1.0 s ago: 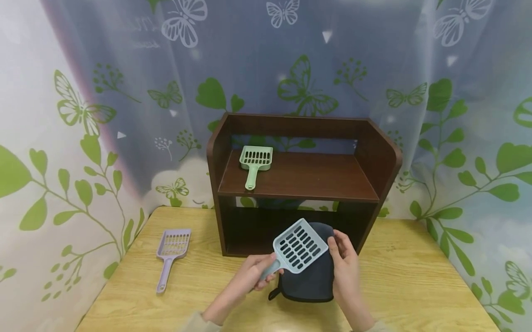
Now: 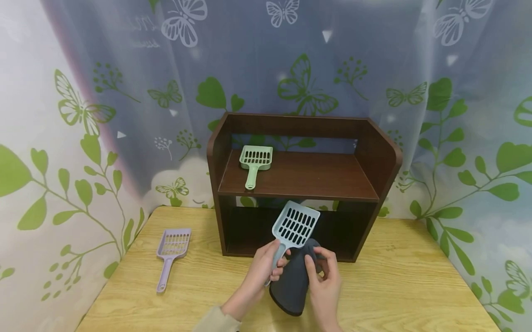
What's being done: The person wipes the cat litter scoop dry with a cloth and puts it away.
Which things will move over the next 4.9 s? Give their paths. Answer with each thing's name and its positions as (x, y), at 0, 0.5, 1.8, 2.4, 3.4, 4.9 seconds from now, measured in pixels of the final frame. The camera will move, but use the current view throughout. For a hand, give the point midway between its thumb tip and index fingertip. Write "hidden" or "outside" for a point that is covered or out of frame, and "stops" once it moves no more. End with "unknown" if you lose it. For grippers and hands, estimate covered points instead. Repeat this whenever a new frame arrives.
light blue litter scoop: (293, 231) (294, 232) (292, 225) (299, 179) (295, 162) (298, 164)
dark gray cloth: (293, 279) (297, 285) (332, 269) (337, 274) (337, 278) (331, 280)
left hand: (284, 242) (286, 245) (277, 236) (284, 191) (296, 171) (277, 158)
right hand: (308, 248) (310, 245) (337, 233) (341, 237) (340, 240) (334, 242)

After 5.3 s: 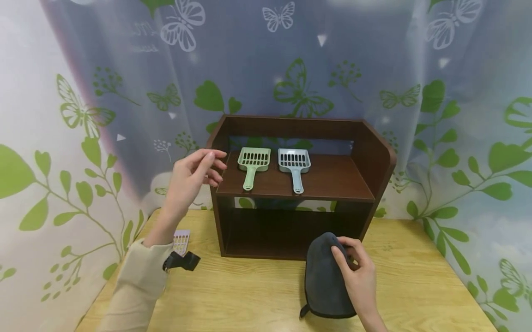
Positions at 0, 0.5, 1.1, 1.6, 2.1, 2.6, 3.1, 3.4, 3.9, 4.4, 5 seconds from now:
purple litter scoop: (180, 243) (180, 243) (180, 243) (168, 248) (170, 251) (176, 252) (191, 266) (208, 270) (239, 266) (267, 265) (275, 262)
dark gray cloth: (327, 277) (323, 275) (321, 277) (319, 281) (320, 283) (319, 280) (318, 280) (319, 280) (323, 281) (314, 270) (312, 254)
left hand: (223, 156) (178, 198) (158, 251) (172, 258) (176, 260) (178, 262) (190, 275) (205, 278) (233, 271) (258, 266) (271, 260)
right hand: (330, 239) (327, 238) (324, 241) (321, 243) (322, 245) (321, 243) (320, 243) (320, 242) (323, 241) (313, 233) (283, 248)

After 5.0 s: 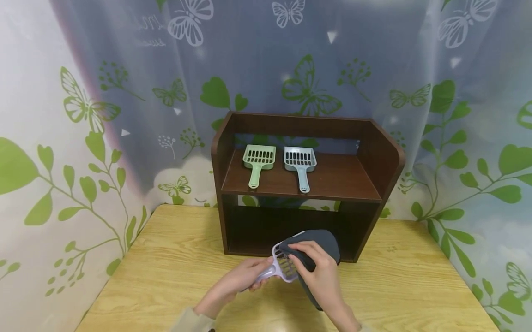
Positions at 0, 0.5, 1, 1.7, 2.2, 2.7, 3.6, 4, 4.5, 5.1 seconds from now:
purple litter scoop: (283, 263) (285, 264) (293, 259) (285, 260) (286, 256) (285, 255) (288, 248) (293, 246) (301, 255) (296, 274)
dark gray cloth: (317, 254) (322, 250) (332, 247) (323, 250) (316, 247) (324, 264) (314, 273) (311, 279) (312, 286) (332, 278)
left hand: (275, 259) (283, 261) (286, 256) (286, 259) (277, 257) (274, 258) (275, 253) (280, 251) (287, 258) (279, 270)
right hand: (288, 247) (285, 250) (304, 238) (287, 248) (293, 266) (313, 246) (319, 232) (325, 235) (321, 229) (312, 240)

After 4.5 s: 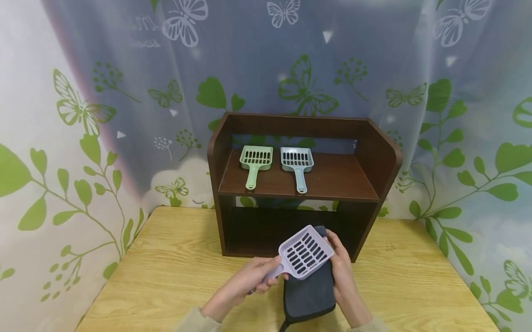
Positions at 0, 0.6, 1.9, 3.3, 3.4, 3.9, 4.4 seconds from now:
purple litter scoop: (299, 256) (295, 275) (292, 277) (287, 243) (287, 244) (289, 245) (290, 233)
dark gray cloth: (310, 287) (330, 279) (327, 281) (304, 266) (304, 267) (300, 270) (287, 278)
left hand: (285, 259) (277, 271) (270, 273) (275, 250) (276, 251) (279, 252) (281, 245)
right hand: (319, 229) (310, 241) (306, 246) (322, 234) (320, 233) (313, 240) (299, 253)

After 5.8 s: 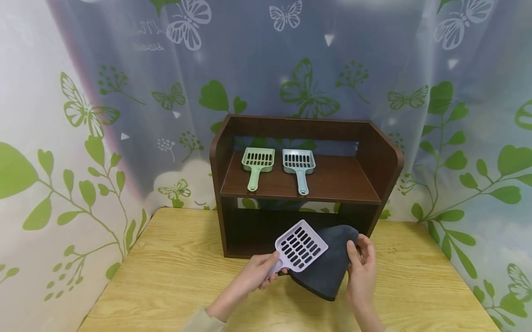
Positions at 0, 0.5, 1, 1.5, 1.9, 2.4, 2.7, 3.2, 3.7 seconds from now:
purple litter scoop: (296, 250) (300, 244) (319, 237) (339, 209) (344, 179) (347, 165) stops
dark gray cloth: (327, 263) (347, 274) (362, 282) (368, 289) (369, 291) (368, 292) (367, 293) stops
left hand: (282, 253) (287, 251) (303, 244) (320, 219) (334, 191) (345, 174) (345, 172) (343, 177) (346, 182)
right hand: (348, 234) (364, 236) (373, 243) (377, 249) (376, 251) (375, 252) (373, 252) (365, 251) (369, 251)

